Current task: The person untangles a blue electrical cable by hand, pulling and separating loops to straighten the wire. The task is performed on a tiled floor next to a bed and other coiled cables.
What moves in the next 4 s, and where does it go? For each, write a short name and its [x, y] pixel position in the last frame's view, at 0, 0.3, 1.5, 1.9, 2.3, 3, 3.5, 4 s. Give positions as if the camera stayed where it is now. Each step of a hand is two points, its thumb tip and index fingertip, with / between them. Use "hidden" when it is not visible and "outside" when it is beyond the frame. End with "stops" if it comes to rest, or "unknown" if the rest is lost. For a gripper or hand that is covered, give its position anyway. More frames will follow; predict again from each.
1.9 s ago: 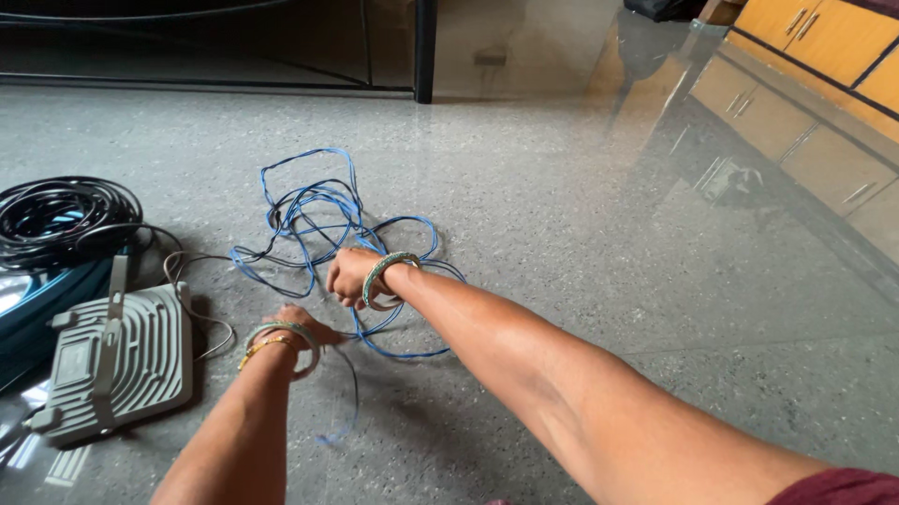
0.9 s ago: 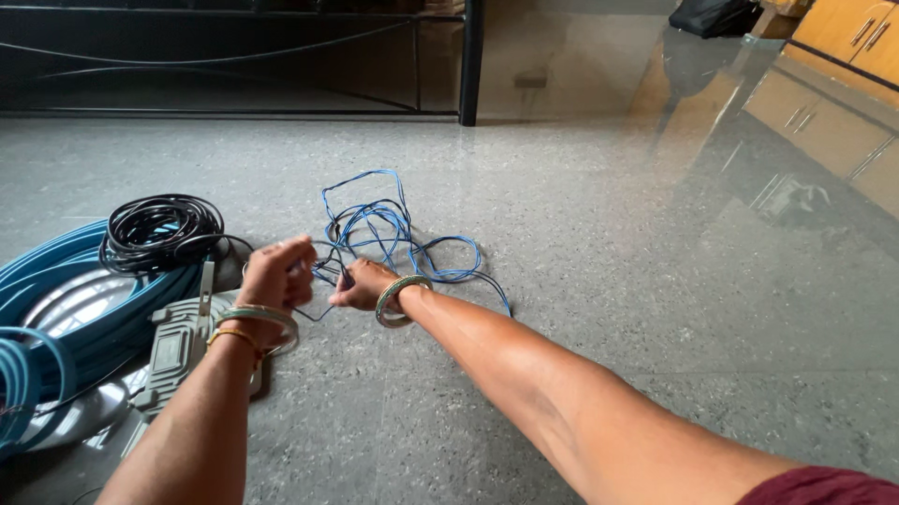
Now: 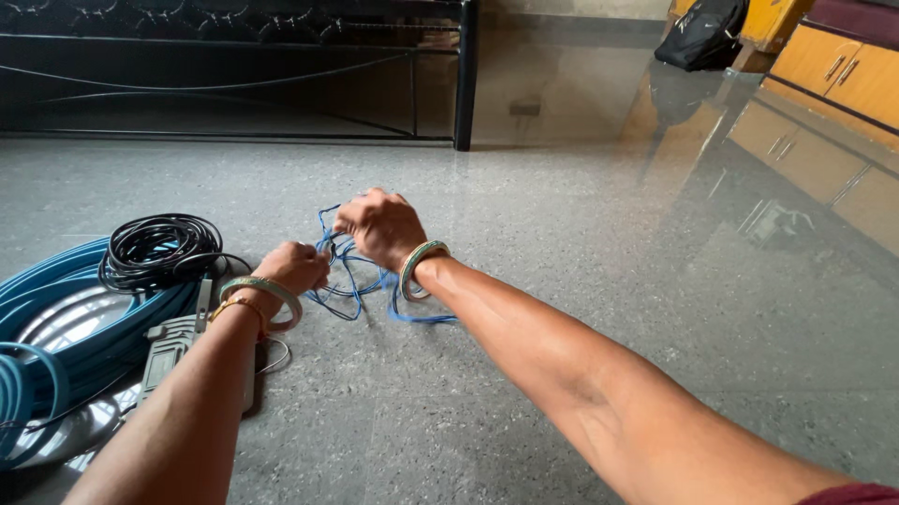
blue and black electrical cable: [358, 274] [373, 262] [352, 259] [331, 272] [351, 282] [350, 260] [353, 257] [344, 272]
left hand: [334, 253]/[323, 280] [307, 216]/[313, 241] [221, 151]/[235, 137] [305, 194]/[317, 203] [318, 203]/[329, 218] [296, 187]/[302, 215] [262, 119]/[282, 138] [208, 132]/[234, 149]
right hand: [339, 219]/[345, 227] [390, 170]/[381, 181] [341, 318]/[358, 319] [303, 278]/[302, 266] [297, 253]/[319, 226] [340, 191]/[349, 189] [371, 190]/[376, 241] [339, 243]/[343, 263]

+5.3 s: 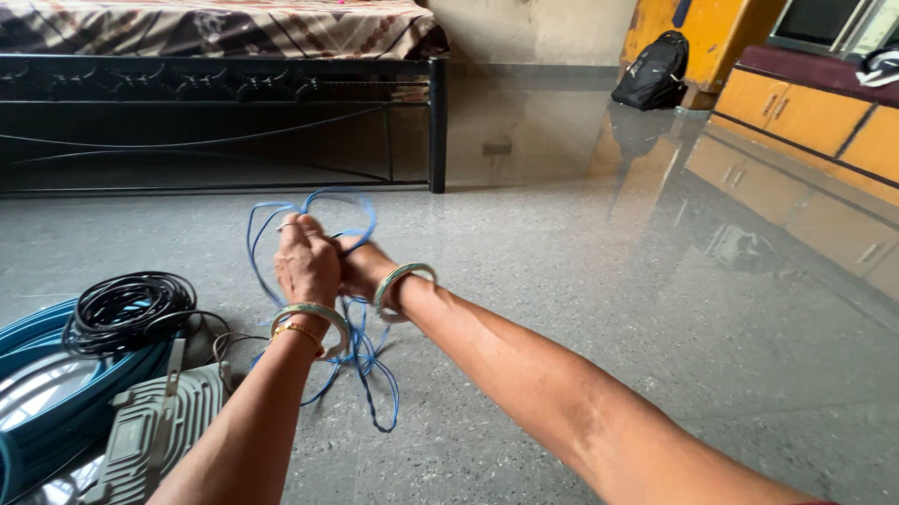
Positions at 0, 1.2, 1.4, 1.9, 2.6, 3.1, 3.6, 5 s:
blue and black electrical cable: [344, 316] [322, 310] [332, 310] [360, 311] [371, 313] [370, 315] [347, 295] [338, 334]
left hand: [301, 219]/[308, 229] [178, 198]/[189, 207] [178, 206]/[188, 210] [218, 212]/[234, 213] [293, 226]/[298, 240] [249, 196]/[253, 211] [301, 132]/[308, 151] [235, 238]/[234, 247]
right hand: [318, 251]/[316, 262] [321, 179]/[327, 195] [335, 214]/[350, 234] [329, 166]/[338, 192] [368, 199]/[380, 213] [366, 201]/[368, 209] [346, 263]/[340, 281] [350, 256]/[347, 272]

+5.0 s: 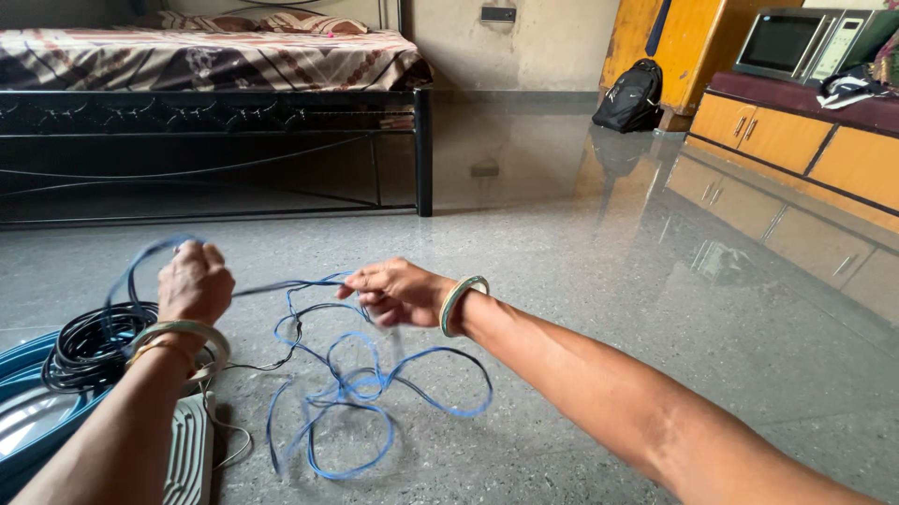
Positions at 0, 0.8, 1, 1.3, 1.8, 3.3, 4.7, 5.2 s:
blue and black electrical cable: [337, 358] [369, 357] [374, 354] [372, 353] [369, 341] [373, 345] [344, 307] [358, 307]
left hand: [233, 263]/[233, 272] [311, 233]/[313, 253] [306, 246]/[297, 267] [302, 260]/[313, 273] [316, 216]/[313, 250] [360, 222]/[358, 244] [304, 206]/[297, 232] [354, 238]/[332, 258]
right hand: [348, 279]/[345, 295] [321, 239]/[330, 261] [344, 247]/[352, 262] [331, 236]/[336, 249] [345, 213]/[381, 228] [333, 286]/[347, 267] [412, 241]/[408, 247] [408, 233]/[409, 238]

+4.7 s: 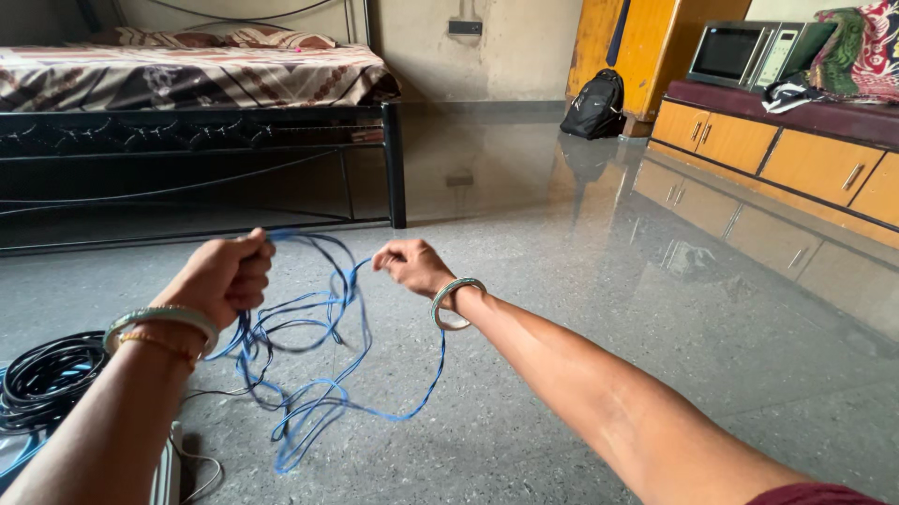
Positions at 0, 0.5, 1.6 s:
left hand: [262, 229]/[255, 256] [315, 260]/[292, 281] [265, 201]/[261, 230]

